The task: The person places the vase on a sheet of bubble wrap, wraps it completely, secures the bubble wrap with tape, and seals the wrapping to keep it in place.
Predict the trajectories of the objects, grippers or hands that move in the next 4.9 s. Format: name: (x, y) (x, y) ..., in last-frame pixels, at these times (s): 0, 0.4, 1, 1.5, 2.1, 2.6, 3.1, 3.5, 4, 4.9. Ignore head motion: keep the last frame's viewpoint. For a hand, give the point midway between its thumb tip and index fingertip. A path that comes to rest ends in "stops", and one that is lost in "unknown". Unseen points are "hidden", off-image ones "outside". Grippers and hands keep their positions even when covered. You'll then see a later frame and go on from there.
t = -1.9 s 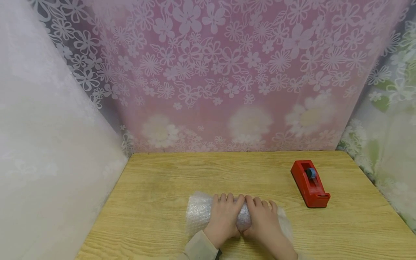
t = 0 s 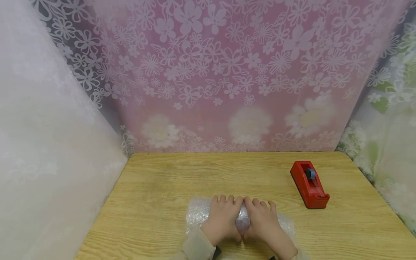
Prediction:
bubble-wrapped vase: (241, 219) (241, 220) (241, 219) (243, 221) (241, 220) (241, 219) (241, 217) (240, 212) (239, 209) (238, 202)
left hand: (245, 221) (244, 220) (245, 217) (246, 223) (246, 223) (246, 222) (247, 218) (246, 213) (245, 209) (243, 202)
right hand: (248, 220) (248, 220) (247, 220) (248, 224) (247, 220) (247, 220) (247, 218) (245, 214) (246, 211) (244, 202)

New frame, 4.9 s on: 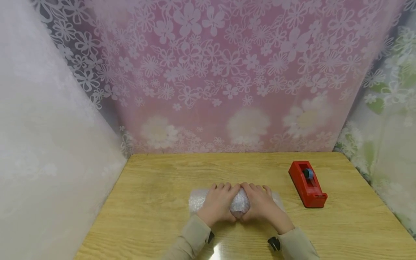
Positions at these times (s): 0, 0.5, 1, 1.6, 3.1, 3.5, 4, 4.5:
piece of clear tape: hidden hidden hidden hidden hidden hidden (319, 184) (322, 193)
left hand: (242, 202) (249, 202) (251, 205) (250, 206) (250, 205) (249, 204) (250, 200) (249, 203)
right hand: (243, 202) (244, 203) (247, 203) (281, 185) unknown

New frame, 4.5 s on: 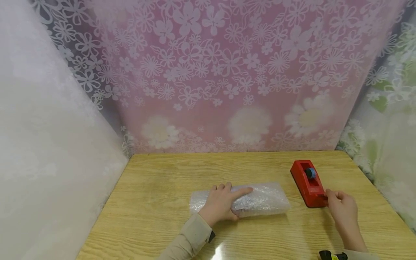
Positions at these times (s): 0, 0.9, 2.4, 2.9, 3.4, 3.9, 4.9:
piece of clear tape: (325, 193) (326, 203) (325, 204) (324, 204) (324, 205) (325, 207) (326, 211)
right hand: (330, 194) (330, 201) (328, 205) (327, 206) (329, 208) (331, 209) (334, 210)

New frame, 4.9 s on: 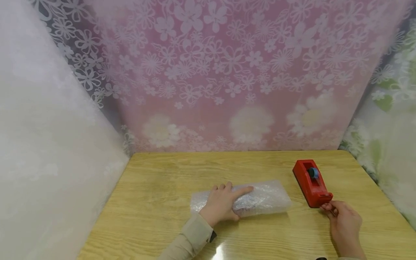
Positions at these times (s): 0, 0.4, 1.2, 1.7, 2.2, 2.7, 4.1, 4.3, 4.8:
piece of clear tape: (327, 203) (325, 197) (258, 190) (250, 192) (247, 197) (247, 199) (246, 202) stops
right hand: (335, 202) (334, 196) (268, 191) (254, 194) (249, 201) (249, 205) (249, 210) stops

